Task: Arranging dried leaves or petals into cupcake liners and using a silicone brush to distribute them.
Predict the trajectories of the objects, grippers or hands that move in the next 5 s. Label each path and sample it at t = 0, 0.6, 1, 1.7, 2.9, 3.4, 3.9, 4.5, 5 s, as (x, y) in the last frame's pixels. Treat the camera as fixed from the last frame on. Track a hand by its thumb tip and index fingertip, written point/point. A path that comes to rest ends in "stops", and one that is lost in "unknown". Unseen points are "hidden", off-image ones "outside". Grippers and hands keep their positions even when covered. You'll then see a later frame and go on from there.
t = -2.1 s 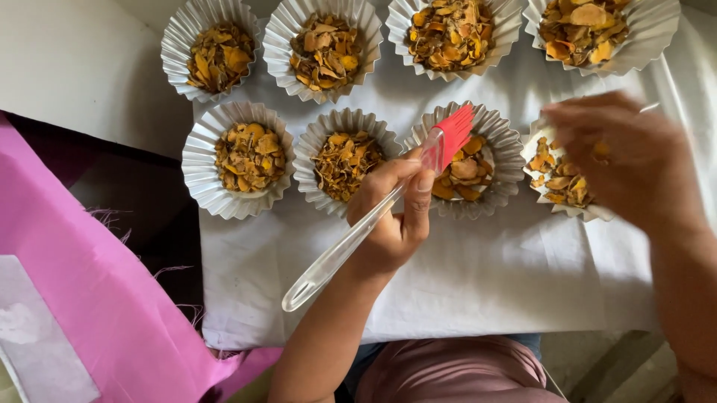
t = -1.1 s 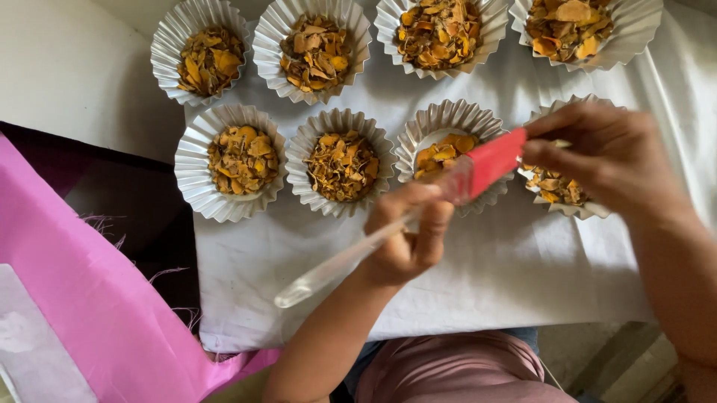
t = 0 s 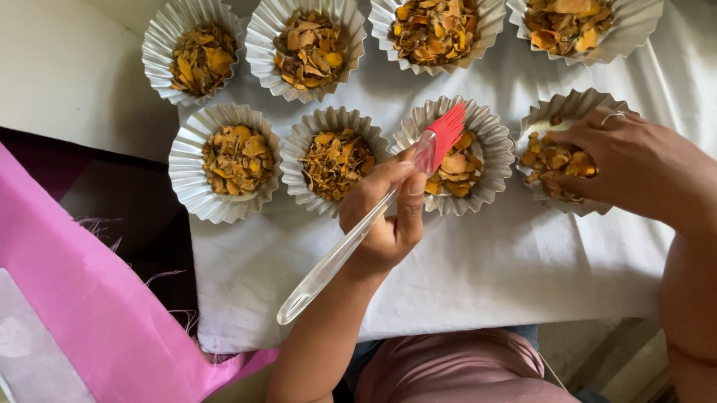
red silicone brush with clear handle: (375, 212) (375, 208) (395, 211) (368, 213) (391, 197) (349, 204) (366, 204) (364, 203) (391, 209)
left hand: (418, 180)/(404, 167) (422, 182)/(406, 165) (438, 188)/(431, 173) (412, 186)/(397, 170) (429, 180)/(419, 165) (388, 175)/(373, 161) (410, 176)/(393, 162) (409, 178)/(394, 164) (432, 194)/(420, 177)
right hand: (550, 182)/(549, 131) (575, 134)/(570, 116) (518, 153)/(505, 132) (587, 139)/(584, 115) (516, 137)/(513, 127) (498, 141)/(489, 122) (541, 185)/(551, 125) (575, 139)/(569, 118) (514, 150)/(505, 133)

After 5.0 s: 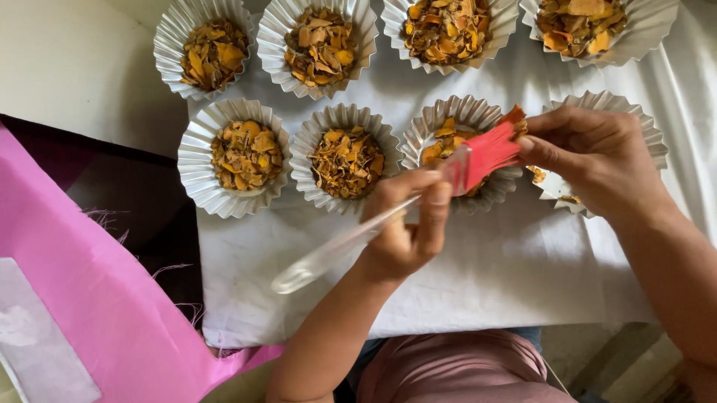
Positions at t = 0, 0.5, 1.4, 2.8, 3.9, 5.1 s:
red silicone brush with clear handle: (401, 209) (353, 199) (359, 202) (385, 212) (358, 199) (423, 216)
left hand: (443, 194)/(432, 177) (399, 170)/(390, 157) (407, 171)/(395, 158) (430, 192)/(420, 176) (409, 173)/(399, 159) (460, 202)/(453, 187)
right hand: (525, 153)/(515, 135) (515, 152)/(523, 128) (547, 184)/(553, 127) (530, 158)/(519, 145) (535, 173)/(537, 135) (546, 142)/(534, 139)

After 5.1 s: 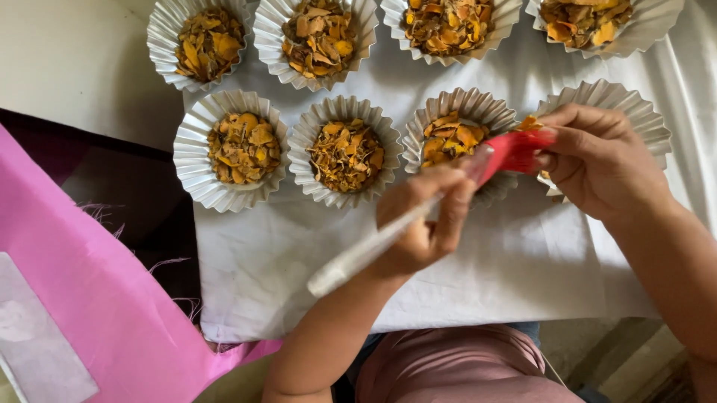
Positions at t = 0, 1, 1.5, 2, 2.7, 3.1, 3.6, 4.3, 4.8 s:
red silicone brush with clear handle: (426, 209) (366, 208) (368, 205) (369, 201) (367, 202) (366, 202) (367, 202) (371, 201) (377, 199)
fluted metal cupcake mold: (599, 142) (599, 142) (613, 133) (624, 126) (603, 134) stops
left hand: (464, 195)/(457, 180) (414, 179)/(400, 165) (413, 174)/(406, 165) (417, 171)/(404, 158) (416, 175)/(401, 162) (415, 173)/(401, 161) (417, 173)/(401, 160) (423, 173)/(408, 160) (426, 174)/(414, 157)
right hand: (552, 133)/(539, 130) (619, 134)/(638, 112) unknown

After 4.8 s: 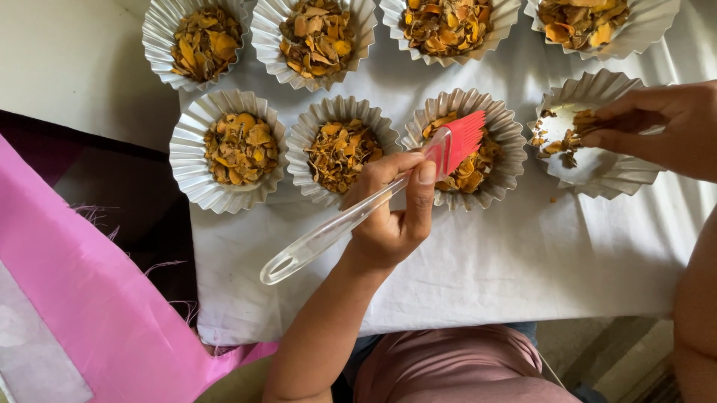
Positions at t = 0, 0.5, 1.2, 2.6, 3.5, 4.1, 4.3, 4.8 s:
red silicone brush with clear handle: (378, 198) (365, 160) (341, 172) (348, 176) (351, 178) (359, 179) stops
left hand: (427, 173)/(414, 156) (404, 152)/(398, 142) (390, 149)/(386, 148) (402, 152)/(393, 145) (406, 158)/(397, 149) stops
right hand: (592, 143)/(589, 113) (519, 145)/(512, 136) (546, 125)/(542, 106) (544, 160)/(549, 115) (577, 131)/(571, 114) (495, 149)/(493, 127) (559, 126)/(555, 103) (563, 147)/(558, 123)

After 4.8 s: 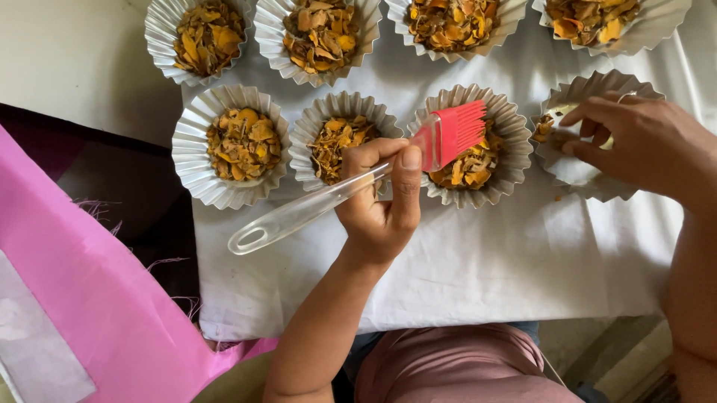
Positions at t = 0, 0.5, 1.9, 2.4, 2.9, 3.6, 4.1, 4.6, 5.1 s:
fluted metal cupcake mold: (600, 135) (600, 135) (600, 135) (600, 135) (600, 135) (600, 135) (604, 129) (609, 225) (582, 239)
left hand: (412, 159)/(401, 147) (411, 160)/(400, 146) (410, 154)/(397, 142) (413, 154)/(401, 140) (418, 158)/(407, 142) (415, 160)/(402, 147) (401, 155)/(388, 141) stops
right hand: (570, 145)/(565, 120) (541, 146)/(543, 117) (543, 124)/(544, 107) (543, 144)/(557, 131) (567, 128)/(567, 117) (515, 140)/(509, 134) (641, 106)/(657, 91) (626, 182)/(624, 175) (563, 136)/(557, 121)

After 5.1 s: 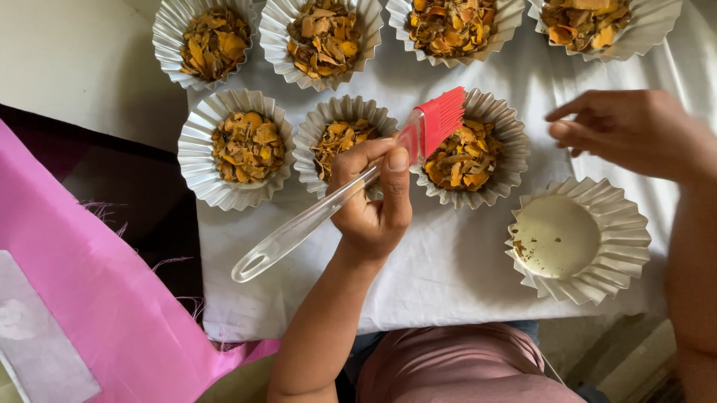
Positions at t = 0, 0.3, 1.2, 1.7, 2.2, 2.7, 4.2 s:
red silicone brush with clear handle: (354, 187) (351, 190) (506, 293) (431, 326) (492, 319) (481, 346) (114, 62)
fluted metal cupcake mold: (578, 241) (578, 241) (576, 241) (466, 248) (532, 220) (606, 278) outside
fluted metal cupcake mold: (468, 149) (474, 153) (584, 114) (580, 120) (578, 128) stops
left hand: (398, 159)/(386, 147) (395, 161)/(383, 149) (496, 270)/(521, 260) (415, 293)/(422, 286) (463, 275)/(474, 268) (460, 304)/(487, 289) (111, 18)/(151, 31)
right hand: (558, 140)/(552, 126) (528, 149)/(524, 127) (644, 111)/(644, 91) (637, 116)/(639, 97) (602, 287)/(604, 231) (624, 340)/(620, 286) (560, 227)/(573, 203)

